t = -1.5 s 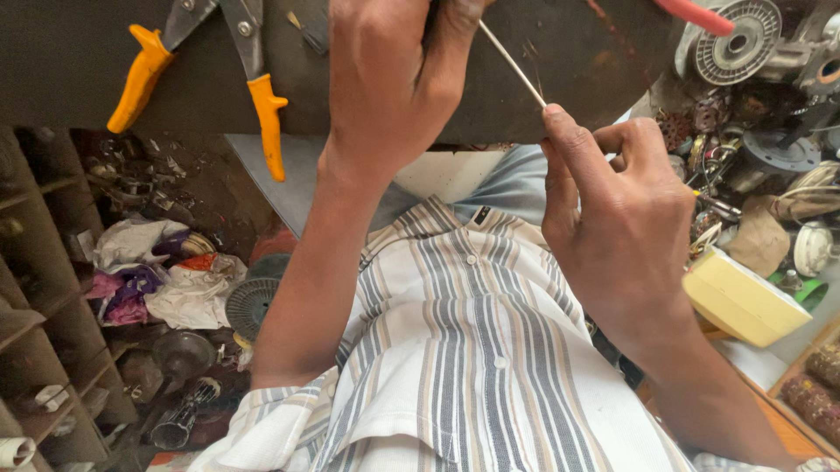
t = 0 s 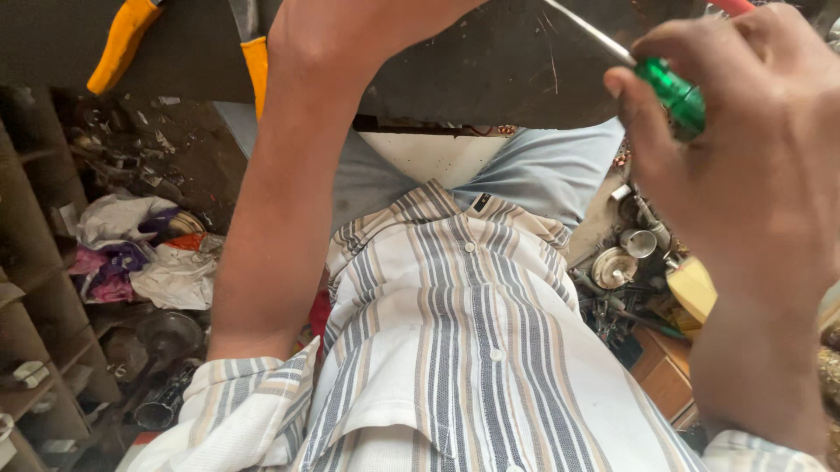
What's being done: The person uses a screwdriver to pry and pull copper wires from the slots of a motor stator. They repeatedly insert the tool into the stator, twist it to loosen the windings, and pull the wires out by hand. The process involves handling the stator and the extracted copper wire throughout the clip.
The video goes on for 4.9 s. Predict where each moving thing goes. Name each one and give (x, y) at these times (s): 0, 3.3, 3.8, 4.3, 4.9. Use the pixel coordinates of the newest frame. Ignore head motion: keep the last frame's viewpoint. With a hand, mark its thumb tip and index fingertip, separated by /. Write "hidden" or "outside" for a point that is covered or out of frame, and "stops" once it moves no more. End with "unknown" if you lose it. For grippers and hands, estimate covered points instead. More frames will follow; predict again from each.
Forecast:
green-handled screwdriver: (633, 62) (426, 95) (503, 148) (511, 157) (530, 119)
twisted copper wire strands: hidden outside (543, 5) (548, 13) (537, 23)
right hand: (628, 83)/(650, 65) (469, 34)/outside (548, 85)/(533, 63) (548, 100)/(537, 81) (563, 78)/(559, 64)

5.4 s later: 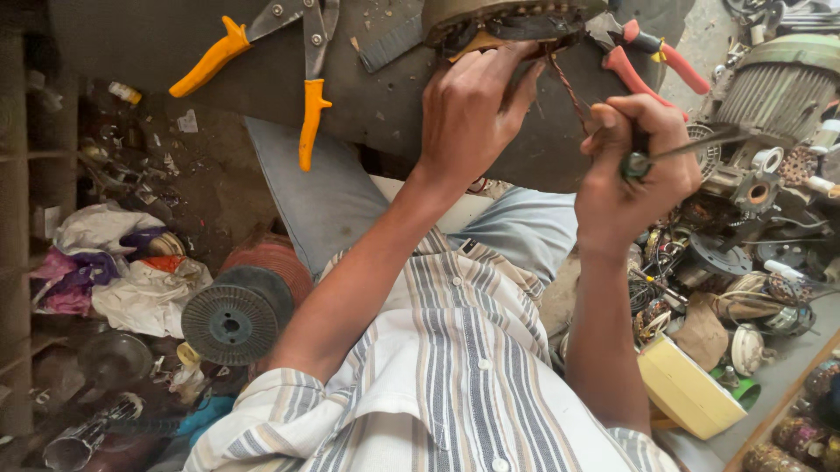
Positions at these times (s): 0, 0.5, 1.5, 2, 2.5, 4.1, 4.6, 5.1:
green-handled screwdriver: (680, 151) (695, 127) (657, 96) (680, 87) (668, 99) (649, 93) (656, 92) (616, 104)
twisted copper wire strands: (570, 92) (571, 84) (552, 79) (556, 84) (557, 101) (546, 91) (552, 93) (574, 97)
red insulated wire: hidden hidden (465, 189) (474, 191) (239, 212) (221, 173) stops
left hand: (536, 70)/(531, 43) (471, 185)/(462, 185) (464, 180)/(471, 179) (465, 212)/(468, 205) (173, 203)/(193, 205) unknown
right hand: (615, 104)/(614, 109) (611, 111)/(619, 120) (584, 113)/(594, 110) (598, 103)/(601, 107) (589, 92)/(598, 96) (594, 105)/(604, 111) (628, 90)/(639, 88) (593, 130)/(599, 124)

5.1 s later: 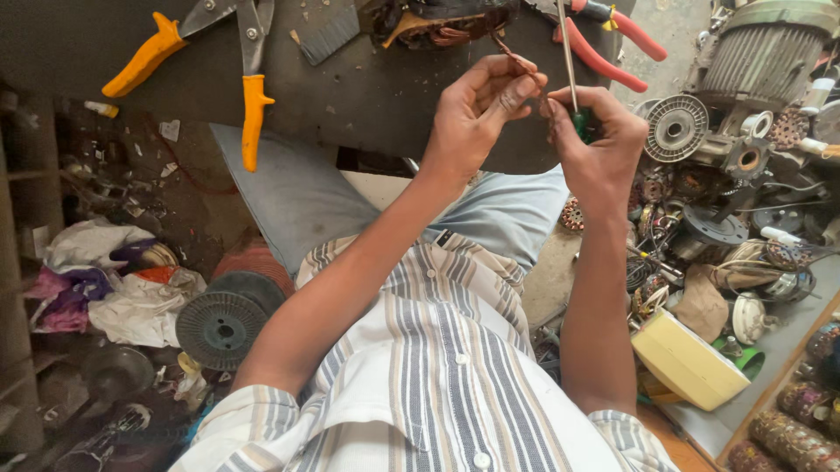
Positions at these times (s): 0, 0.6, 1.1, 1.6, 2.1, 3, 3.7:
green-handled screwdriver: (571, 76) (475, 94) (570, 77) (576, 113) (478, 157) (602, 90) (585, 128)
twisted copper wire strands: (528, 72) (496, 62) (505, 69) (500, 70) (504, 68) (503, 73) (508, 80)
left hand: (524, 86)/(529, 68) (489, 127)/(484, 115) (501, 100)/(517, 66) (509, 96)/(504, 102) (513, 92)/(513, 104) (506, 118)/(500, 105) (436, 58)/(420, 70)
right hand: (551, 105)/(557, 98) (505, 106)/(503, 79) (536, 85)/(527, 91) (530, 129)/(538, 109) (498, 135)/(511, 121) (548, 122)/(549, 119) (550, 145)/(552, 144)

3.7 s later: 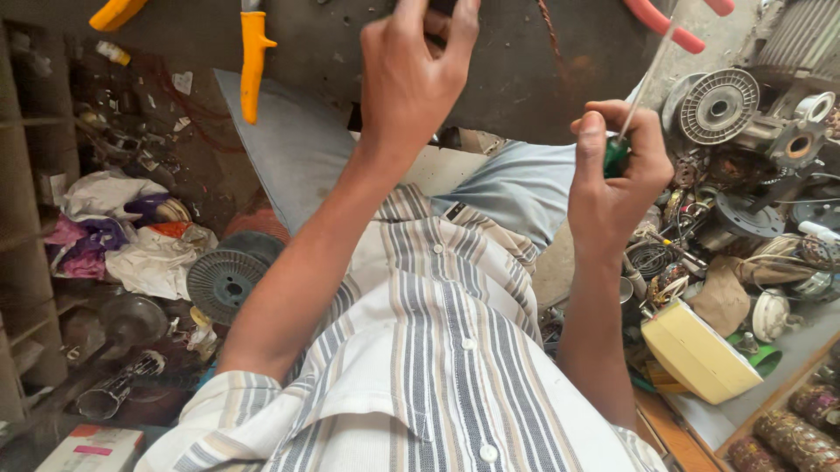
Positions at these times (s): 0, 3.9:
left hand: (470, 1)/(450, 15) (472, 2)/outside
right hand: (594, 115)/(595, 114) outside

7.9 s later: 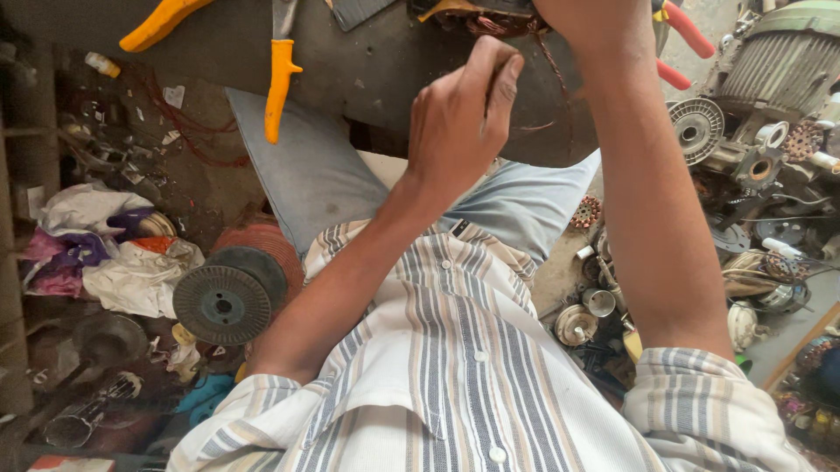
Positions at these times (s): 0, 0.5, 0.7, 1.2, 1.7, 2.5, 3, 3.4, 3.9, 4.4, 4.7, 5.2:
green-handled screwdriver: hidden hidden hidden hidden (768, 216) (657, 117) (670, 152) (589, 132) (574, 120) (662, 100) (617, 73) (522, 108)
twisted copper wire strands: (560, 81) (560, 81) (560, 81) (560, 81) (560, 81) (553, 77) (558, 77) (529, 61) (543, 59) (558, 85) (557, 69) (550, 46)
left hand: (516, 69)/(506, 65) (524, 165)/(513, 84) (420, 130)/(415, 64) (355, 112)/(439, 78) (483, 79)/(493, 64) (525, 57)/(515, 27) (505, 79)/(503, 70) (515, 133)/(514, 118) (493, 138)/(496, 125) (449, 50)/(460, 50) (537, 51)/(548, 66) (511, 111)/(504, 89)

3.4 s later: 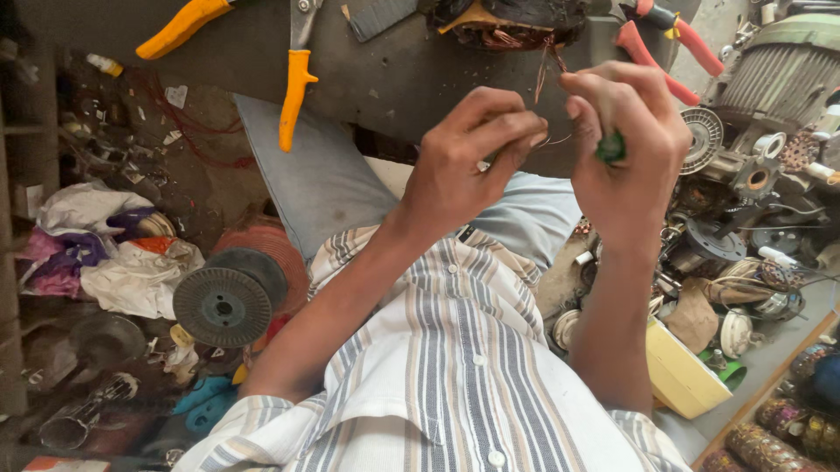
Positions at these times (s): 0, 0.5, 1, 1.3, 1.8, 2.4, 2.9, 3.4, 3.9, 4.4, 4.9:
green-handled screwdriver: (610, 138) (594, 126) (679, 108) (635, 81) (543, 113) (711, 86) (703, 77) (738, 129) (636, 90) (609, 148) (647, 113)
twisted copper wire strands: (554, 68) (567, 67) (580, 92) (580, 77) (578, 54) (584, 75) (579, 96) (584, 97) (580, 79) (571, 90) (585, 102)
left hand: (537, 138)/(537, 123) (515, 143)/(519, 130) (473, 57)/(481, 58) (557, 59)/(566, 73) (534, 117)/(526, 95) (548, 80)/(573, 63) (589, 89)/(605, 55) (581, 98)/(554, 104) (544, 97)/(537, 110) (551, 134)/(539, 146) (576, 89)/(588, 87)
right hand: (586, 100)/(581, 84) (586, 120)/(589, 99) (618, 107)/(626, 96) (580, 101)/(591, 83) (558, 113)/(559, 78) (642, 67)/(646, 66) (648, 72)/(642, 77) (662, 129)/(659, 115) (567, 110)/(583, 96) (582, 98)/(580, 102) (594, 107)/(597, 94)

